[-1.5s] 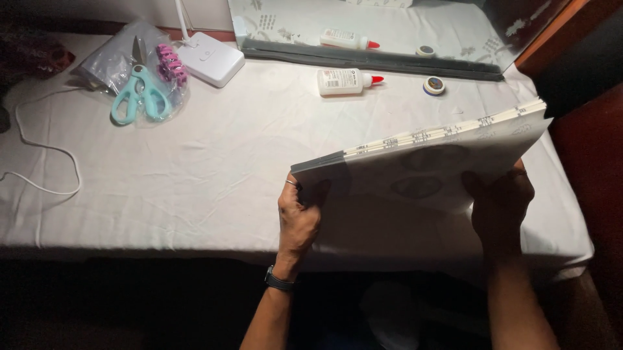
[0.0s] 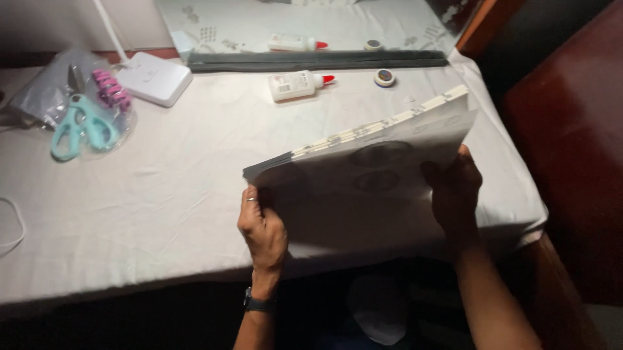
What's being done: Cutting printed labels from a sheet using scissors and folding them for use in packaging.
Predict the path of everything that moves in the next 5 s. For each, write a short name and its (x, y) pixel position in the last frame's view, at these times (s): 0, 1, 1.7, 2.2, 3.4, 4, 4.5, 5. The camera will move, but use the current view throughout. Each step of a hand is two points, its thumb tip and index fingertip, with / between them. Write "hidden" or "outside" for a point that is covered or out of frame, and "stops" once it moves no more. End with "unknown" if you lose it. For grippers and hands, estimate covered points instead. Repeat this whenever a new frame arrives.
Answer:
stack of printed paper wrappers: (365, 165) (360, 180) stops
left hand: (259, 203)/(265, 176) (285, 192)/(281, 194) (292, 229)/(278, 199) (302, 239)/(290, 179) (307, 235)/(295, 187) (309, 234)/(297, 188) (310, 233)/(301, 201) (313, 233)/(298, 201)
right hand: (423, 167)/(442, 157) (408, 159)/(430, 144) (408, 162)/(431, 146) (405, 162)/(417, 152) (428, 218)/(446, 180) (434, 230)/(444, 200) (431, 225)/(439, 212) (404, 223)/(408, 210)

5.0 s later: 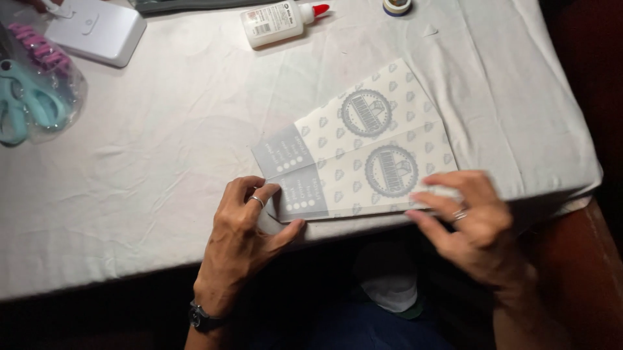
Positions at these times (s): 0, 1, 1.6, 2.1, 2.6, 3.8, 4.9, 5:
left hand: (299, 223)/(278, 186) (297, 219)/(282, 204) (298, 217)/(290, 216) (296, 213)/(290, 216) (297, 205)/(287, 212) (289, 217)/(284, 217) stops
right hand: (408, 211)/(413, 197) (370, 206)/(371, 210) (373, 209)/(372, 208) (373, 208)/(372, 205) (362, 206)/(369, 202) (336, 212)/(337, 215) stops

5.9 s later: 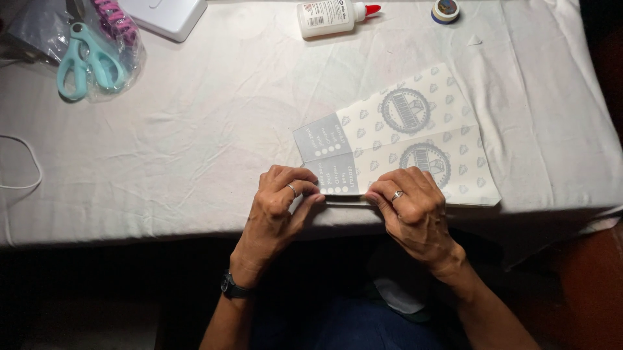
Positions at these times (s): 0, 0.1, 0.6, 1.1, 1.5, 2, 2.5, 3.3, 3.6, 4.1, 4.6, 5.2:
left hand: (323, 195)/(316, 197) (323, 192)/(316, 196) (323, 199)/(322, 193) (323, 187)/(316, 193) (323, 183)/(315, 190) (318, 180)/(311, 183) (321, 185)/(330, 181) (371, 233)/(360, 191) (379, 239)/(369, 192) (376, 260)/(406, 194) (339, 206)/(411, 190) (335, 201)/(410, 190)
right hand: (365, 190)/(373, 195) (364, 194)/(372, 195) (364, 197)/(368, 199) (366, 188)/(372, 192) (367, 189)/(366, 185) (363, 186)/(368, 185) (363, 188)/(369, 185) (390, 192)/(394, 188) (389, 191)/(394, 189) (424, 197)/(432, 194) (419, 195)/(427, 190) (446, 192)/(449, 185)

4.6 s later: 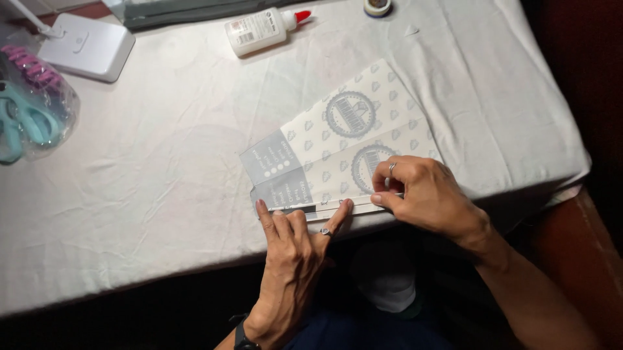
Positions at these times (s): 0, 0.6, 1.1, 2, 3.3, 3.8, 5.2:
single printed shawarma wrapper sheet: (346, 150) (347, 149) (347, 147) (338, 152) (340, 151) (333, 155) (336, 159)
small round white jar with dark label: (378, 6) (378, 6) (378, 6) (376, 34) (361, 208) (357, 212) (251, 221)
left hand: (292, 226)/(357, 201) (289, 222)/(357, 201) (281, 220)/(353, 198) (290, 228)/(344, 200) (303, 226)/(352, 198) (303, 231)/(318, 207) (270, 226)/(262, 214)
right hand: (375, 199)/(382, 194) (400, 193)/(400, 186) (430, 187)/(434, 178) (370, 46)/(370, 20) (361, 219)/(355, 201) (358, 226)/(350, 203) (344, 222)/(341, 211)

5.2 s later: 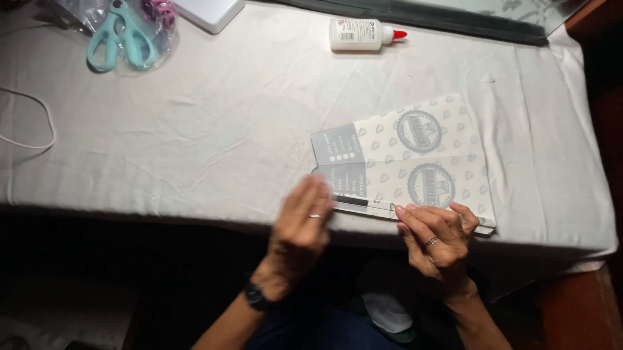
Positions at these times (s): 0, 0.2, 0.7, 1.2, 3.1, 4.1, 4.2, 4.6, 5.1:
single printed shawarma wrapper sheet: (406, 163) (407, 163) (406, 163) (407, 159) (422, 143) (414, 154) (413, 154) (407, 159) (416, 168)
small round white jar with dark label: (323, 192) (317, 189) (320, 183) (285, 179) stops
left hand: (335, 203)/(331, 190) (326, 202)/(321, 185) (331, 197)/(330, 189) (293, 187)/(292, 172) (388, 230)/(376, 212) (398, 216)/(380, 183) (398, 216)/(380, 182) (398, 213)/(379, 181) (396, 210)/(379, 184)
right hand: (395, 222)/(397, 211) (395, 223)/(397, 213) (396, 223)/(395, 213) (397, 220)/(397, 208) (415, 179)/(427, 199) (400, 107)/(395, 104) (398, 104)/(395, 106) (420, 132)/(427, 132) (401, 188)/(402, 184)

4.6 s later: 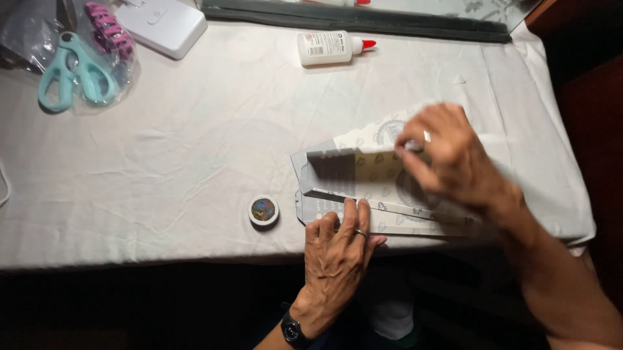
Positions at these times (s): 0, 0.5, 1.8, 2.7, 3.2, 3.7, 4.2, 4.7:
single printed shawarma wrapper sheet: (387, 177) (398, 186) (406, 182) (401, 182) (397, 189) (395, 189) (396, 188) (391, 185)
left hand: (384, 233)/(362, 201) (381, 232)/(362, 205) (346, 197)/(345, 204) (337, 199)/(336, 208) (334, 199)/(340, 202) (341, 200)/(342, 206) (340, 200)/(361, 198) (376, 227)/(376, 197)
right hand: (398, 148)/(405, 148) (385, 208)/(385, 203) (457, 219)/(456, 217) (446, 215)/(455, 218) (462, 225)/(462, 228) (457, 227)/(457, 230) (456, 226)/(449, 221) (440, 217)/(442, 220)

